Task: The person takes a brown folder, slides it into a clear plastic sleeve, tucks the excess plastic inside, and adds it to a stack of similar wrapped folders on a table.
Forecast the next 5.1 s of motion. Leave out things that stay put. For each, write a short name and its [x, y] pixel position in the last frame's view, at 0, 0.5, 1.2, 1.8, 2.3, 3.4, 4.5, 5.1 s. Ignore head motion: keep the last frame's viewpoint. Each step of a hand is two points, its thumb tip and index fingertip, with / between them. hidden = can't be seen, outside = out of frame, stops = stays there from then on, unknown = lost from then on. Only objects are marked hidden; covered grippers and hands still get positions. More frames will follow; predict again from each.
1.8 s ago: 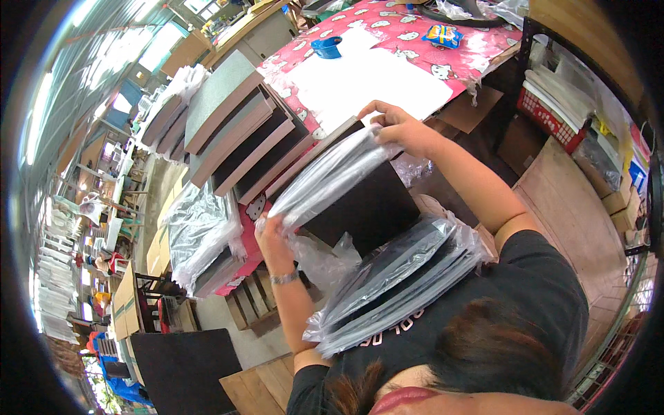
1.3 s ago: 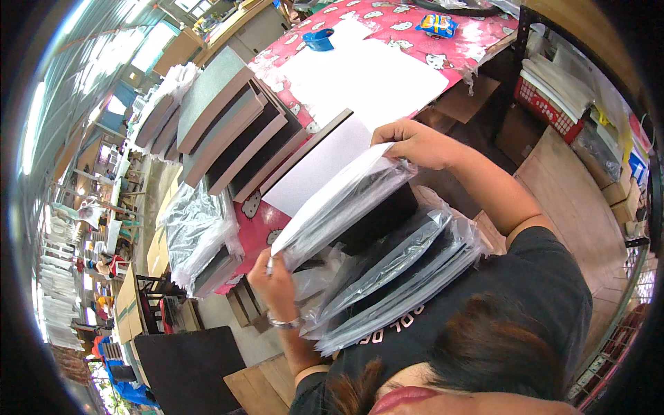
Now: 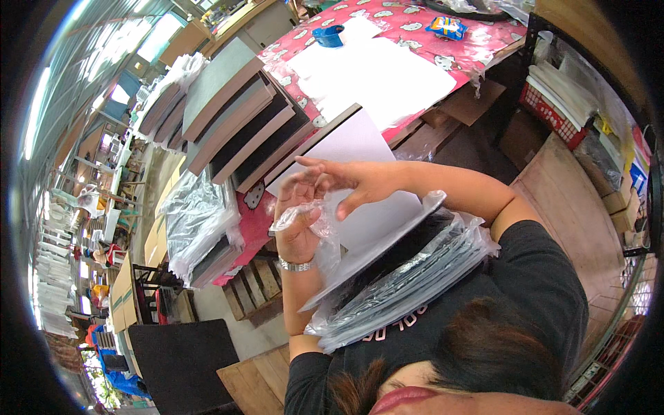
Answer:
black and white folder: [348, 156] [348, 156] [348, 156] [348, 156] [348, 156] [368, 208] [401, 268] [407, 232]
clear plastic sleeve: [316, 228] [315, 203] [353, 218] [348, 208] [384, 203] [361, 219] [399, 271] [406, 242]
left hand: [319, 213]/[301, 176] [320, 196]/[303, 181] [349, 210]/[349, 208] [316, 273]/[330, 263] [344, 258]/[346, 245] [295, 259]/[296, 261] [347, 265]/[343, 260] [379, 350]/[429, 303]
right hand: [333, 208]/[305, 160] [328, 178]/[338, 173] [348, 188]/[356, 193] [381, 132]/[375, 144] [384, 145]/[375, 148] [411, 171]/[402, 167] [427, 210]/[424, 207] [402, 156]/[398, 156]

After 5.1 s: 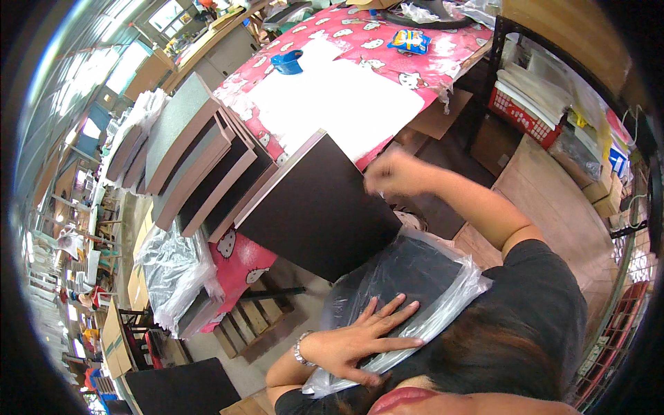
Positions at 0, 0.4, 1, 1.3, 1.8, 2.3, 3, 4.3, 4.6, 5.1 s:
black and white folder: [389, 280] [376, 321] stops
clear plastic sleeve: [389, 282] [379, 303] hidden hidden hidden hidden hidden hidden hidden hidden
bunch of clear plastic sleeves: [358, 109] [362, 117] [275, 205] [317, 292] [303, 242] [322, 238] [313, 247] [314, 286] [320, 296] [298, 268]
left hand: [375, 391]/[419, 339] [327, 304]/[344, 254] [299, 212]/[243, 147] [252, 328]/[248, 264] [252, 218]/[255, 207] [281, 216]/[270, 211] [256, 223]/[267, 202] [293, 321]/[296, 314] [289, 334]/[294, 317] [246, 287]/[242, 268]
right hand: [375, 188]/[371, 188] [349, 111]/[350, 113] [266, 183]/[248, 163] [320, 300]/[291, 269] [285, 209]/[283, 204] [302, 191]/[302, 180] [288, 195]/[301, 191] [352, 207]/[351, 213] [374, 242]/[372, 241] [366, 211]/[318, 195]

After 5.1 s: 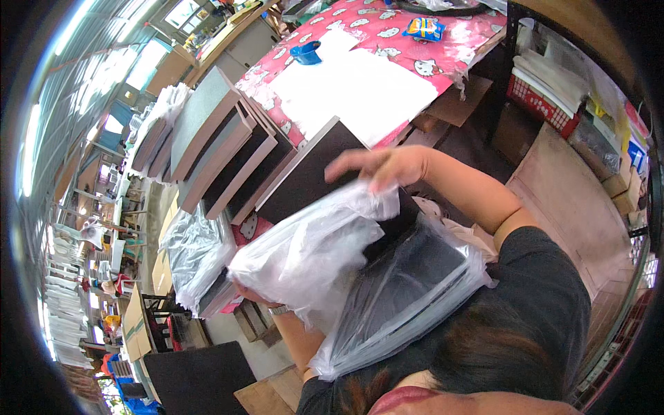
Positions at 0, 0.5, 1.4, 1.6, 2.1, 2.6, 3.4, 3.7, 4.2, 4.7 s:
black and white folder: [316, 178] [316, 178] [358, 208] [356, 207] [361, 248] [382, 262] [384, 271] [384, 271] [381, 279] [388, 269]
black and white folder: hidden hidden hidden [336, 192] [336, 192] [336, 192] [337, 193] [332, 199] [329, 198] [301, 206]
bunch of clear plastic sleeves: [311, 249] [310, 268] [327, 281] [330, 268] [309, 317] [309, 301] [309, 285] [304, 285] [292, 285] [275, 285]
left hand: [263, 268]/[261, 251] [252, 271]/[272, 245] [288, 241]/[286, 244] [292, 243]/[289, 249] [303, 277]/[302, 279] [331, 270]/[332, 269] [344, 251]/[332, 245] [344, 245]/[335, 245] [340, 246]/[331, 246] [309, 255]/[294, 233]
right hand: [374, 193]/[331, 179] [382, 146]/[340, 123] [367, 133]/[355, 119] [367, 129]/[350, 117] [428, 194]/[403, 171] [427, 213]/[423, 209] [390, 192]/[398, 164] [380, 196]/[384, 177] [387, 296]/[363, 306] [366, 243]/[356, 227]

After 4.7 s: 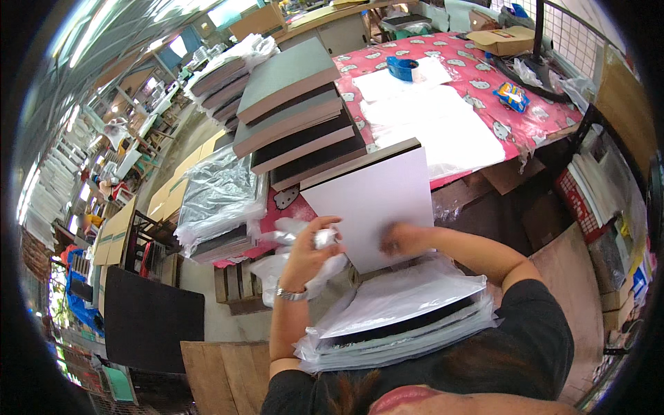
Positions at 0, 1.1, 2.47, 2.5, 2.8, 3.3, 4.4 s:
black and white folder: [371, 207] [371, 207] [371, 207] [396, 206] [400, 225] [398, 288] [430, 282]
bunch of clear plastic sleeves: [296, 261] [376, 232] [355, 236] [354, 239] [335, 265] hidden [361, 229]
left hand: [342, 248]/[337, 222] [365, 221]/[355, 221] [300, 217]/[299, 207] [303, 210]/[299, 201] [304, 239]/[305, 242] [336, 280]/[340, 268] [349, 207]/[337, 211]
right hand: [387, 261]/[382, 243] [380, 170]/[374, 178] [436, 171]/[425, 150] [434, 165]/[426, 146] [444, 199]/[438, 195] [441, 246]/[439, 244] [356, 180]/[362, 177]

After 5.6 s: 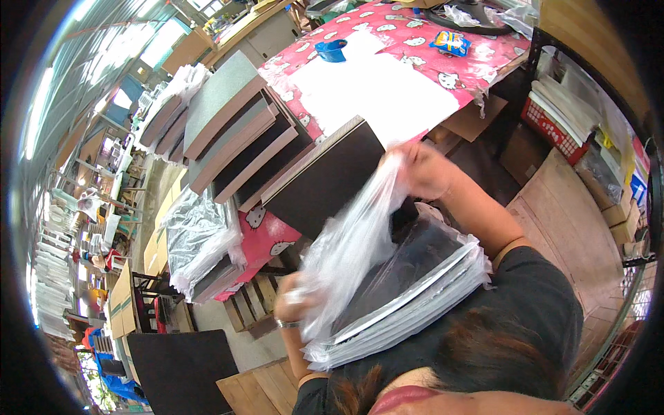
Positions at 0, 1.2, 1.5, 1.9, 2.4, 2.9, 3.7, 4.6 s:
black and white folder: [327, 182] [345, 192] [357, 206] [361, 249] [395, 273] stops
bunch of clear plastic sleeves: [342, 254] [355, 234] [339, 267] [319, 309] [293, 270] [314, 235] [343, 219] [329, 258]
left hand: [329, 294]/[330, 281] [287, 225]/[268, 212] [302, 260]/[290, 246] [331, 281]/[333, 280] [286, 255]/[272, 243] [290, 218]/[277, 196] [311, 203]/[298, 209] [260, 279]/[277, 268]
right hand: [397, 171]/[388, 173] [379, 154]/[373, 124] [396, 164]/[387, 151] [418, 203]/[410, 199] [353, 208]/[333, 182] [314, 208]/[307, 196] [312, 150]/[318, 157] [389, 206]/[382, 206]

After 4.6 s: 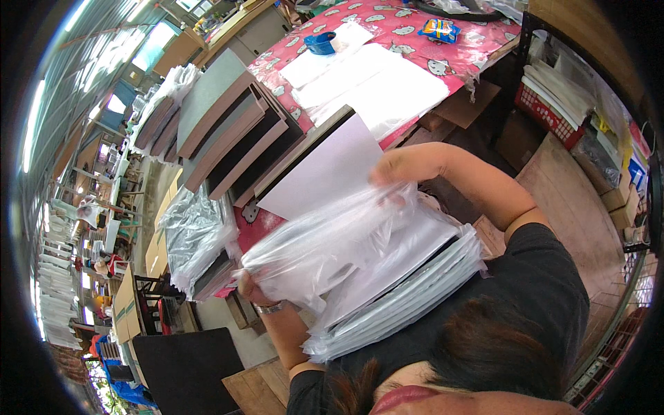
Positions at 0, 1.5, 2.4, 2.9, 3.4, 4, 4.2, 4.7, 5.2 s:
black and white folder: [327, 174] [384, 259] [408, 249] stops
black and white folder: hidden [308, 181] [308, 181] [308, 181] [308, 181] [308, 181] [308, 181] [308, 181] [345, 205]
bunch of clear plastic sleeves: [322, 249] hidden [306, 227] [312, 217] [362, 233] [362, 232] [351, 232] [319, 255] [319, 265]
left hand: [256, 273]/[272, 261] [323, 254]/[315, 251] [284, 209]/[275, 216] [288, 198]/[279, 209] [342, 295]/[342, 278] [330, 287]/[340, 263] [298, 274]/[308, 258] [259, 255]/[267, 232] [266, 238]/[252, 223]
right hand: [379, 194]/[372, 194] [407, 191]/[407, 192] [296, 195]/[298, 187] [297, 163]/[304, 158] [360, 158]/[359, 172] [387, 129]/[375, 130] [378, 165]/[381, 168] [386, 151]/[371, 134] [386, 152]/[374, 142]

